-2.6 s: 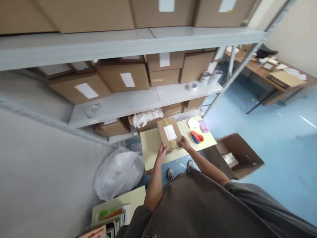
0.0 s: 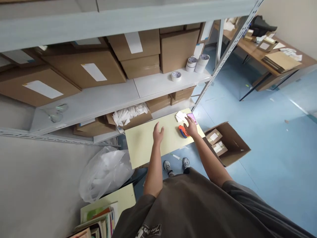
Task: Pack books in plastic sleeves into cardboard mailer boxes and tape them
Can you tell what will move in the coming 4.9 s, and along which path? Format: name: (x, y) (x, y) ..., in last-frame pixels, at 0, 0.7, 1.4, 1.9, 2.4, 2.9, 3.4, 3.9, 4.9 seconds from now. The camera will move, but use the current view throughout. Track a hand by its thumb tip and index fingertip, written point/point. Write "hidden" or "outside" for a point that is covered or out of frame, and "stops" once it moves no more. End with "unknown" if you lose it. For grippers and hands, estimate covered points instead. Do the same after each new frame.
orange and blue tape dispenser: (183, 131) (184, 132) (182, 124) (173, 122) (173, 111) (170, 89) (163, 85) stops
left hand: (163, 127)/(160, 122) (175, 141)/(175, 137) (173, 123)/(173, 120) (163, 122)/(164, 122) (158, 111)/(160, 110) (157, 100)/(139, 96) (152, 111)/(145, 106) (150, 128)/(147, 124) outside
right hand: (184, 124)/(184, 118) (184, 137)/(184, 134) (181, 130)/(184, 125) (173, 129)/(175, 122) (174, 115)/(174, 109) (172, 93)/(170, 86) (164, 87)/(161, 82) (164, 107)/(160, 103) (115, 217)/(107, 218)

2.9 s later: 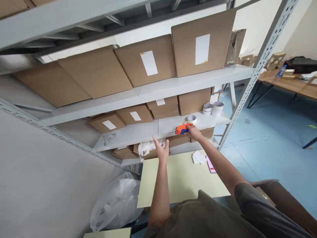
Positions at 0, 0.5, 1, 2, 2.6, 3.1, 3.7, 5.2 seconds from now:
small pink picture book: hidden outside outside outside outside outside outside (158, 160)
left hand: (167, 140)/(155, 135) (163, 148)/(159, 143) (159, 164)/(158, 159) outside outside outside outside (156, 164)/(158, 155)
right hand: (185, 133)/(184, 128) (181, 126)/(178, 123) (177, 145)/(174, 141) outside outside outside outside/(91, 227) (165, 163)/(168, 154)

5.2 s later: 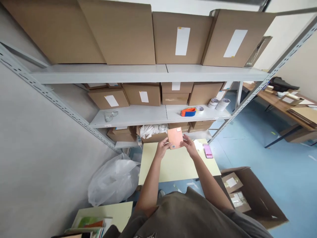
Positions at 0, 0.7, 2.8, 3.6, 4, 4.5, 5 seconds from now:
orange and blue tape dispenser: (188, 112) (188, 112) (188, 112) (186, 112) (186, 114) (193, 146) (197, 160)
small pink picture book: (175, 138) (178, 136) (146, 149) (149, 150) stops
left hand: (173, 143)/(171, 136) (175, 142)/(173, 135) (154, 143)/(152, 138) (181, 134)/(182, 130) (178, 134)/(180, 130) (175, 148)/(177, 145) (176, 161)/(178, 157)
right hand: (181, 142)/(182, 135) (183, 141)/(183, 134) (168, 144)/(168, 142) (191, 114)/(188, 110) (189, 117)/(188, 114) (195, 150)/(194, 149) (199, 165)/(198, 163)

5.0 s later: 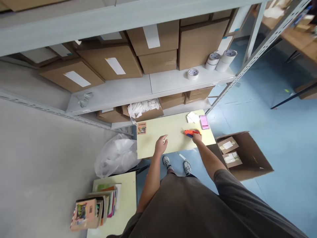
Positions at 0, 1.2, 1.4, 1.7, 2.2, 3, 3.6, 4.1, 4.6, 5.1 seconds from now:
translucent plastic sleeve: hidden hidden hidden hidden hidden (115, 157) (108, 161) (143, 140) (159, 142) (162, 139)
large white plastic bag: (116, 156) (116, 156) (116, 156) (116, 156) (116, 156) (115, 162) (108, 164) stops
left hand: (166, 140)/(168, 135) (121, 216)/(116, 210) (115, 207)/(110, 200) (113, 187)/(109, 181) (109, 166)/(108, 162) (89, 178)/(83, 172) (90, 175)/(79, 176) (132, 148)/(134, 148) (151, 145)/(151, 147) (159, 147)/(158, 143)
right hand: (192, 138)/(192, 137) (138, 178)/(133, 171) (133, 176)/(128, 169) (129, 165)/(125, 159) (133, 148)/(127, 143) (116, 152)/(116, 148) (109, 153)/(113, 151) (152, 136)/(156, 138) (168, 143)/(170, 137) (166, 139)/(164, 138)

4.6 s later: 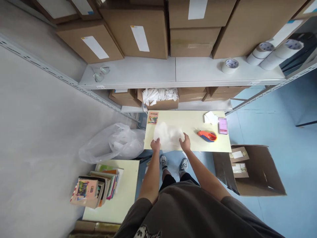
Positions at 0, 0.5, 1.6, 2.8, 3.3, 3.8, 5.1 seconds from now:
small pink picture book: (153, 118) (153, 118) (153, 118) (153, 119) (146, 120) (155, 135) (162, 133)
translucent plastic sleeve: (169, 136) (174, 134) (174, 139) (175, 138) stops
left hand: (161, 137)/(160, 139) (169, 142)/(169, 137) (162, 143)/(159, 136) (149, 124)/(147, 120) (144, 126)/(144, 123) (150, 142)/(148, 138) (163, 141)/(163, 140)
right hand: (179, 140)/(182, 134) (179, 135)/(176, 134) (207, 139)/(209, 135) (157, 128)/(157, 122) (151, 126)/(153, 122) unknown

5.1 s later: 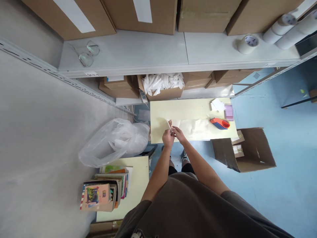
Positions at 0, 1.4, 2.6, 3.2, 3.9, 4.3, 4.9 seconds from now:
small pink picture book: (170, 125) (172, 127) (178, 128) (174, 126) (178, 124) (158, 117) (152, 113)
translucent plastic sleeve: (184, 128) (182, 129) (184, 129) (180, 125) (178, 125) (158, 117) (152, 113)
left hand: (172, 132)/(172, 131) (167, 131)/(166, 130) (174, 129)/(173, 127) (173, 125)/(174, 124) (175, 128)/(174, 124) (154, 118)/(154, 116) (146, 114)/(146, 111)
right hand: (172, 129)/(171, 127) (176, 129)/(175, 127) (180, 131)/(180, 127) (182, 125)/(180, 125) (183, 127)/(183, 125) (162, 118)/(162, 117) (160, 116)/(160, 111)

